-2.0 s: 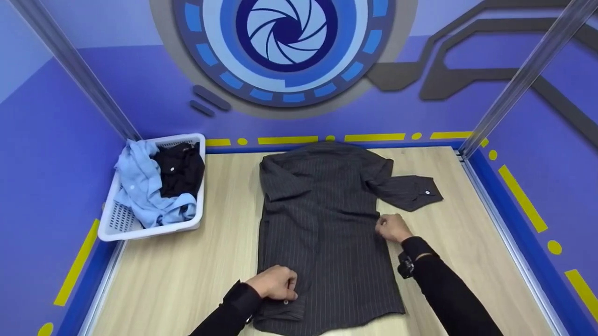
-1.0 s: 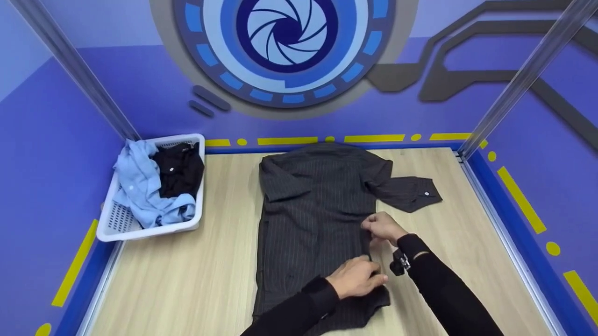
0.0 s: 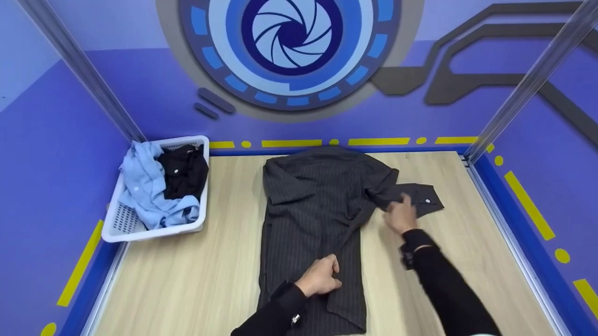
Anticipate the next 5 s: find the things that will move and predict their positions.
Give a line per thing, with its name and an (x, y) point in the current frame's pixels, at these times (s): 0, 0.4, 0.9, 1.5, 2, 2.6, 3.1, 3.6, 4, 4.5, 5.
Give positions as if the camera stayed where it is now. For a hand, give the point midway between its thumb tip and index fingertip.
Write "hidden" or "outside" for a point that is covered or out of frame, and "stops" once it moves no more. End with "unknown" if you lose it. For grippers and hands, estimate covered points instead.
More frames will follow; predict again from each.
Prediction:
left hand: (341, 281) (339, 280) (341, 275) (350, 297) (387, 321) (370, 262) (380, 227) (380, 267) (364, 301) (336, 317) (334, 244)
right hand: (388, 218) (387, 213) (422, 165) (380, 136) (388, 127) (379, 134) (376, 133) (371, 137) (368, 140) (358, 150) (351, 188)

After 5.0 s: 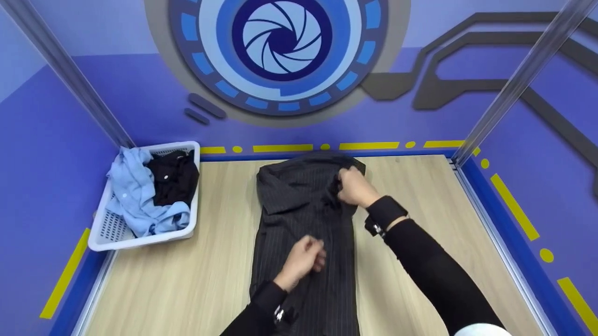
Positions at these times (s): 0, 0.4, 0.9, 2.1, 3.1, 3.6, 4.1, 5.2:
left hand: (326, 248) (328, 236) (306, 252) (324, 269) (324, 279) (312, 253) (295, 260) (324, 286)
right hand: (343, 192) (320, 210) (355, 211) (350, 213) (345, 217) (349, 219) (332, 238) (330, 215)

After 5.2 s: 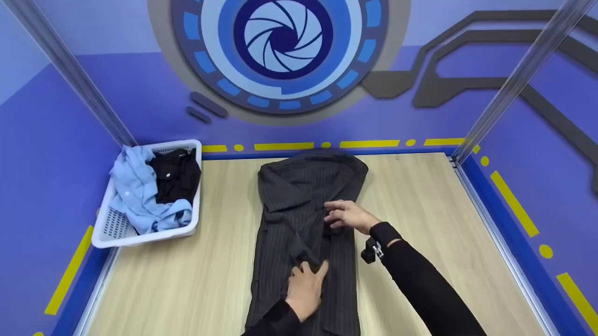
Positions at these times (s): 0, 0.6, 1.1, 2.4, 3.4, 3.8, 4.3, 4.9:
left hand: (325, 283) (301, 244) (296, 255) unknown
right hand: (331, 212) (339, 222) (339, 240) (334, 245) (340, 242) (345, 243) (354, 189) (345, 184)

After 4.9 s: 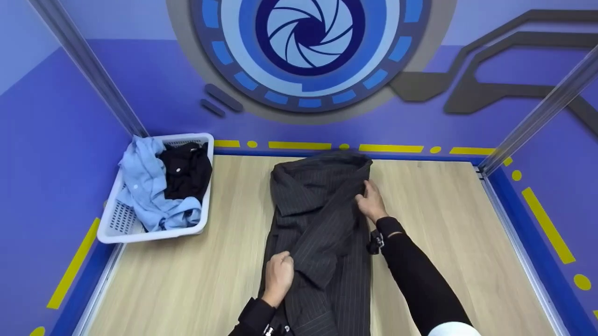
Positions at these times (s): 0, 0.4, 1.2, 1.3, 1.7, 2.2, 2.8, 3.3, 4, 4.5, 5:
dark gray pinstriped shirt: (320, 240) (320, 237) (319, 237) (319, 238) (317, 240) (316, 241) (316, 241) (318, 243) (319, 245) (319, 247) (324, 253)
left hand: (290, 264) (287, 261) (295, 260) (293, 257) (309, 257) (322, 246) (309, 254) (308, 300) outside (302, 332) (302, 328)
right hand: (363, 191) (354, 182) (349, 196) (345, 203) (339, 264) (357, 290) (365, 304) (365, 298) outside outside (380, 329)

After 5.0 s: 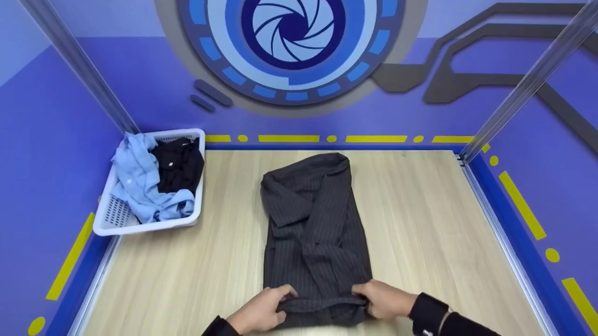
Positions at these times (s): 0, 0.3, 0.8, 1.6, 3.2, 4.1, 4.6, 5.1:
left hand: (295, 308) (291, 278) (286, 280) (278, 248) (286, 197) (291, 188) (284, 167) (302, 173)
right hand: (367, 306) (360, 292) (365, 292) (365, 249) (331, 209) (322, 233) (329, 230) (355, 178)

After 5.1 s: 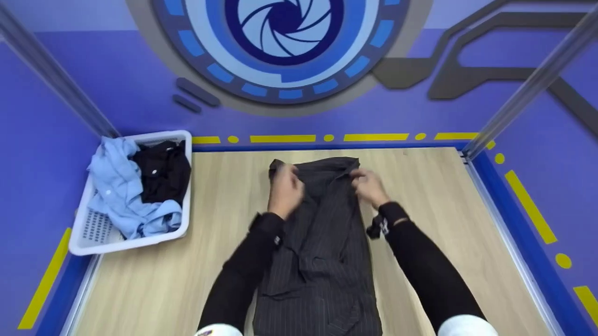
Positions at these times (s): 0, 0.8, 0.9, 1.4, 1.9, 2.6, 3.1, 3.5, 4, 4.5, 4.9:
left hand: (298, 179) (306, 218) (305, 219) (293, 193) (289, 166) (280, 175) (293, 178) (285, 148) (299, 190) (299, 215) (316, 274)

